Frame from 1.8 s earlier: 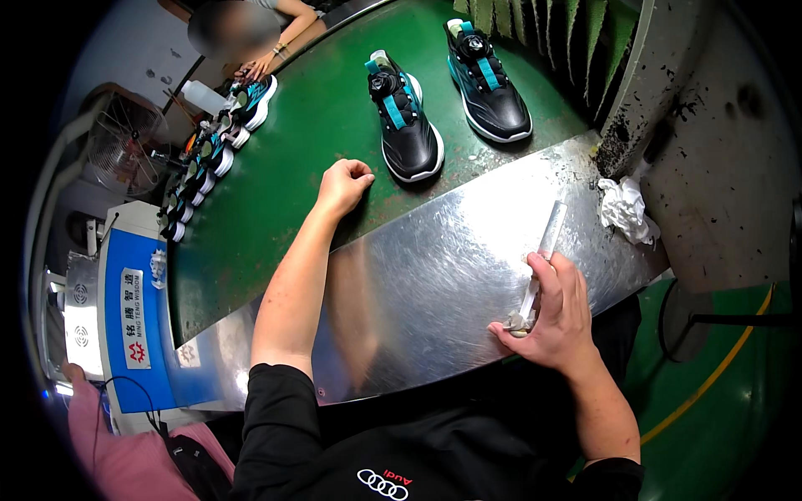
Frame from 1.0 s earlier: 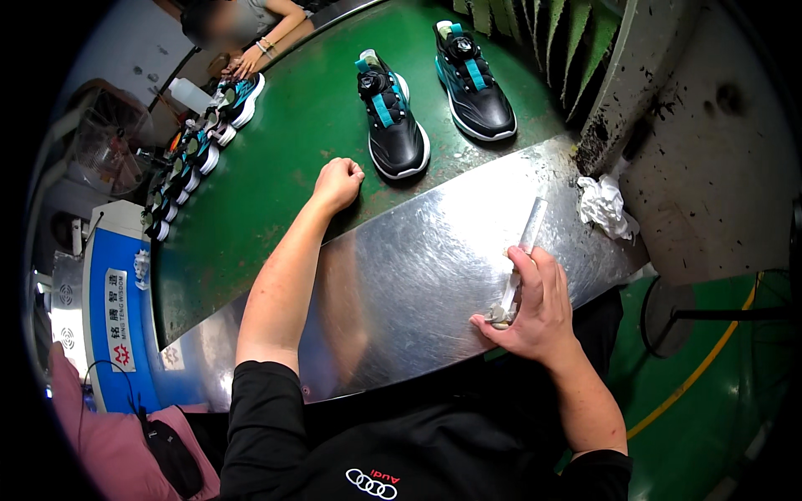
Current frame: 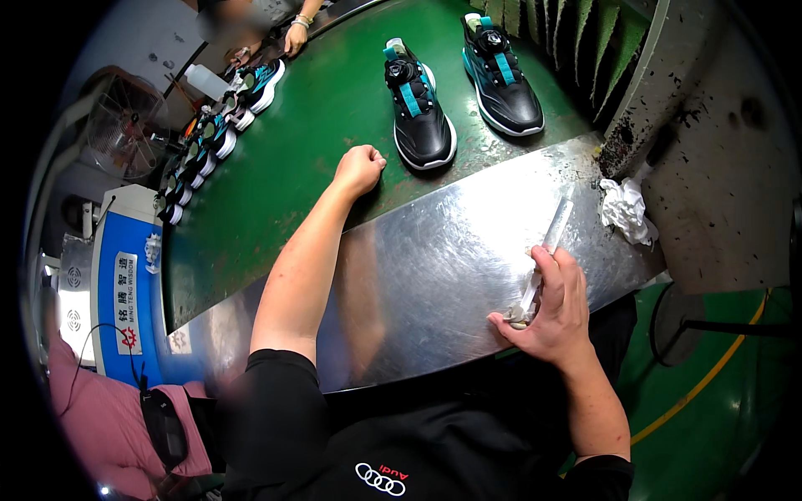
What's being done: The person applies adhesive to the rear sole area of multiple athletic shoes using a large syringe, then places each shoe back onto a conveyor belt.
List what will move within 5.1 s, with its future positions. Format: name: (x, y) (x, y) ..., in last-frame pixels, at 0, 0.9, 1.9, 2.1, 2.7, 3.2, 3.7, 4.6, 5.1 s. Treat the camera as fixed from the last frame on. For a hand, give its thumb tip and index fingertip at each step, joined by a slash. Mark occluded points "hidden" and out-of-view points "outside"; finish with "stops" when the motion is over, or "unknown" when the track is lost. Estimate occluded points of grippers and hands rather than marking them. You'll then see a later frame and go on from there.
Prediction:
left hand: (382, 162)/(373, 167) (384, 162)/(376, 164) (287, 184)/(288, 187) (278, 208)/(281, 209) (329, 221)/(326, 219) (332, 218)/(328, 220) stops

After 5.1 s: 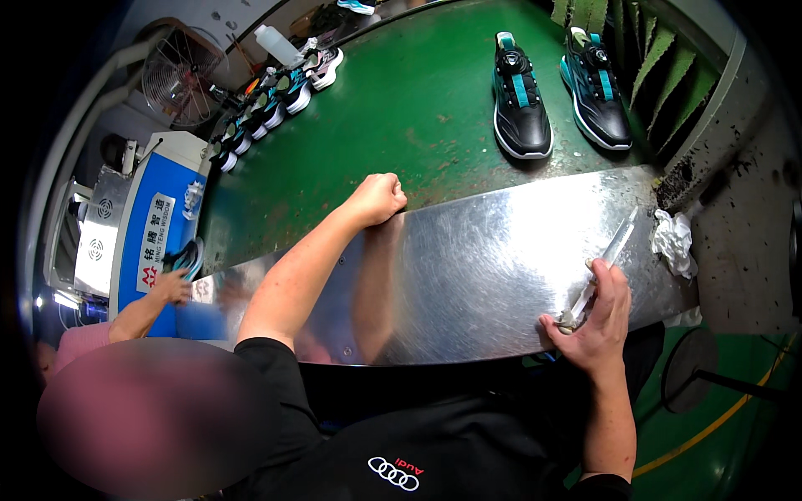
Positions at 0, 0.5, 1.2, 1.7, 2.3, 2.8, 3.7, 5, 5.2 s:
large clear adhesive syringe: (598, 272) (601, 273) (563, 264) (585, 276) (598, 272) (606, 269) (602, 272) (605, 299) (600, 302)
black and teal athletic shoe: hidden (247, 214) (247, 214) (247, 214) (247, 214) (247, 214) (262, 208) (378, 237) (380, 237)
left hand: (400, 195)/(390, 199) (404, 149)/(404, 149) (306, 190)/(313, 187) (337, 202)/(340, 197) (333, 220)/(332, 219) (258, 229)/(262, 234) (281, 225)/(252, 214) (346, 162)/(364, 177) (356, 159)/(371, 169)
right hand: (549, 315)/(596, 264) (552, 318)/(599, 265) (524, 307)/(571, 248) (532, 312)/(592, 259) (552, 313)/(597, 263) (560, 313)/(606, 262) (554, 316)/(604, 265) (556, 349)/(615, 263) (557, 356)/(612, 266)

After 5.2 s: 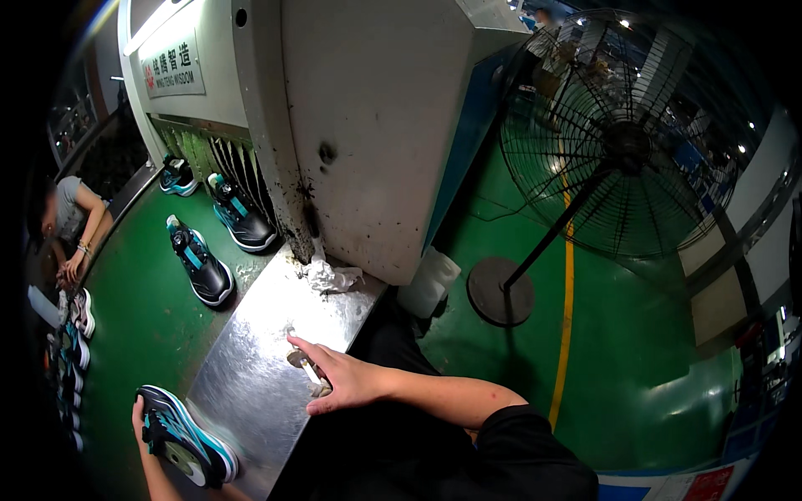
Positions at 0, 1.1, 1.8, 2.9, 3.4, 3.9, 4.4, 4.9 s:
large clear adhesive syringe: (302, 361) (316, 377) (222, 428) (204, 444) (222, 433) (239, 430) (256, 427) (275, 432)
black and teal athletic shoe: (186, 436) (188, 439) (177, 471) (179, 477) (174, 472) (164, 465) (163, 452) (176, 446)
left hand: (138, 393)/(151, 394) (154, 412)/(155, 390) (201, 467)/(170, 426) (209, 474)/(173, 432) (200, 469)/(169, 428) (180, 465)/(161, 424) (165, 456)/(153, 416) (153, 444)/(156, 411)
right hand: (309, 412)/(293, 334) (351, 429)/(315, 353) (273, 438)/(198, 412) (208, 435)/(188, 431) (262, 425)/(200, 425) (304, 430)/(219, 422) (335, 425)/(240, 417) (351, 431)/(264, 424)

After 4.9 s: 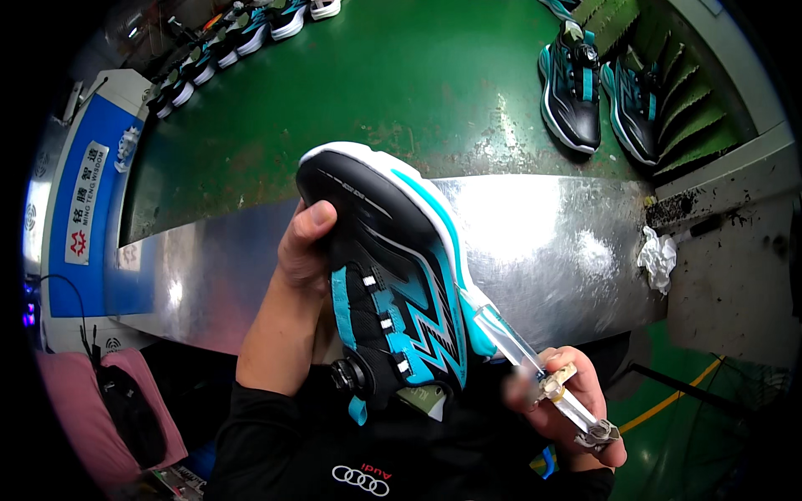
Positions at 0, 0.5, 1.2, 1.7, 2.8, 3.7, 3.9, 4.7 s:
large clear adhesive syringe: (541, 374) (539, 393) (538, 411) (532, 402) (508, 391) (510, 417) (523, 434) (587, 483)
black and teal athletic shoe: (396, 278) (398, 273) (399, 271) (395, 273) (351, 295) (405, 315) (406, 314) (471, 316)
left hand: (321, 209)/(368, 166) (314, 184)/(365, 162) (321, 166)/(367, 154) (332, 164)/(360, 156) (265, 296)/(267, 284) (362, 419)/(384, 366) (375, 422)/(407, 370) (498, 396)/(519, 389)
right hand: (627, 467)/(545, 359) (613, 478)/(545, 384) (604, 488)/(546, 405) (595, 484)/(539, 399) (541, 482)/(498, 377) outside/(506, 403) outside/(519, 417) outside/(587, 484)

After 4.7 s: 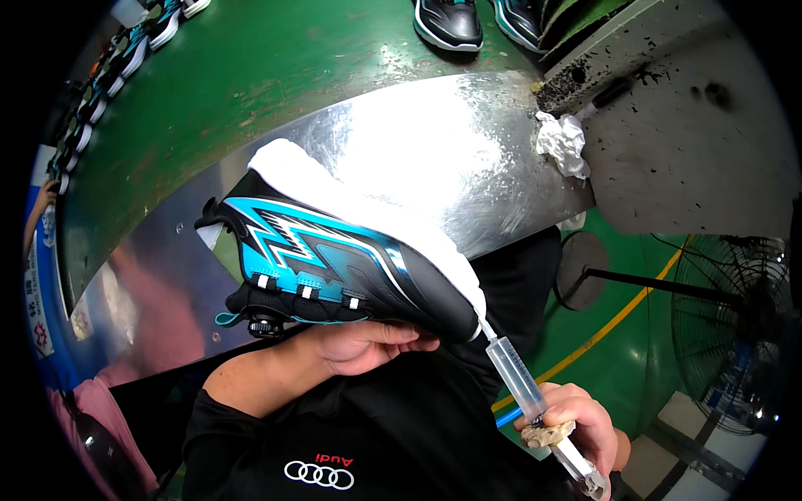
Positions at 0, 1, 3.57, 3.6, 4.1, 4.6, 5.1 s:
large clear adhesive syringe: (540, 417) (503, 396) (502, 184) (501, 180) (492, 175) stops
black and teal athletic shoe: (343, 250) (358, 221) (265, 231) (265, 232) (263, 238) (258, 234) (265, 222)
left hand: (403, 332)/(426, 319) (432, 283)/(458, 261) (179, 156)/(206, 141) (178, 157)/(205, 140) (173, 164)/(197, 146) (177, 155)/(178, 167) (180, 148)/(208, 139)
right hand: outside/(538, 420) (466, 485)/(494, 408) (466, 258)/(499, 169) (468, 255)/(497, 166) (449, 285)/(453, 219) (342, 241)/(319, 188) (347, 215)/(316, 181)

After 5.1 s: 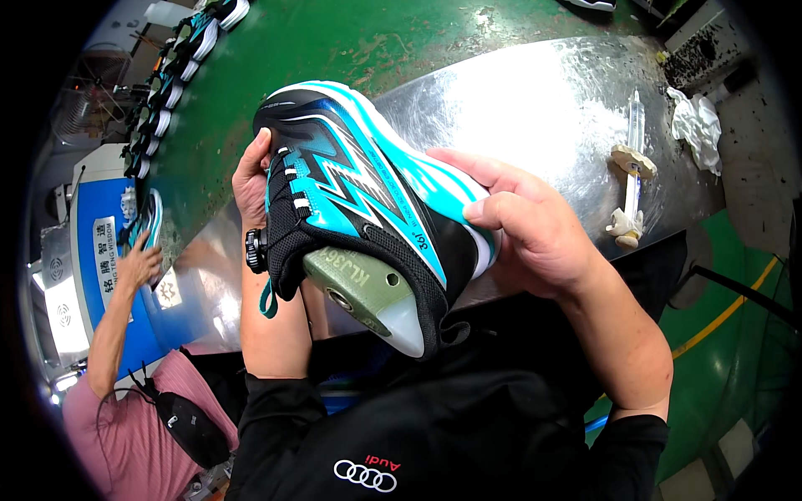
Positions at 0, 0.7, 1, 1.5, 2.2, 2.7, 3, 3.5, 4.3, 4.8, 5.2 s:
large clear adhesive syringe: (633, 167) (633, 167) (633, 167) (633, 167) (633, 167) (633, 167) (633, 167) (633, 167) (625, 168) (675, 205) (655, 243)
black and teal athletic shoe: (366, 210) (368, 212) (369, 213) (369, 213) (361, 230) (359, 227) (360, 226) (362, 228) (382, 191) (378, 204) (361, 213)
left hand: (259, 133)/(291, 121) (273, 127)/(307, 113) (270, 124)/(305, 113) (271, 122)/(307, 109) (254, 135)/(278, 124) (252, 142)/(275, 131) (253, 138)/(281, 121) (255, 141)/(287, 128) (284, 124)/(306, 105) (274, 133)/(305, 114) (267, 138)/(294, 125)
right hand: (468, 209)/(426, 164) (467, 221)/(423, 169) (468, 219)/(423, 171) (469, 219)/(425, 169) (489, 264)/(468, 184) (447, 247)/(420, 185) (449, 246)/(421, 186) (563, 318)/(568, 206) (590, 244)/(632, 138) (660, 328)/(688, 176) (636, 393)/(659, 211)

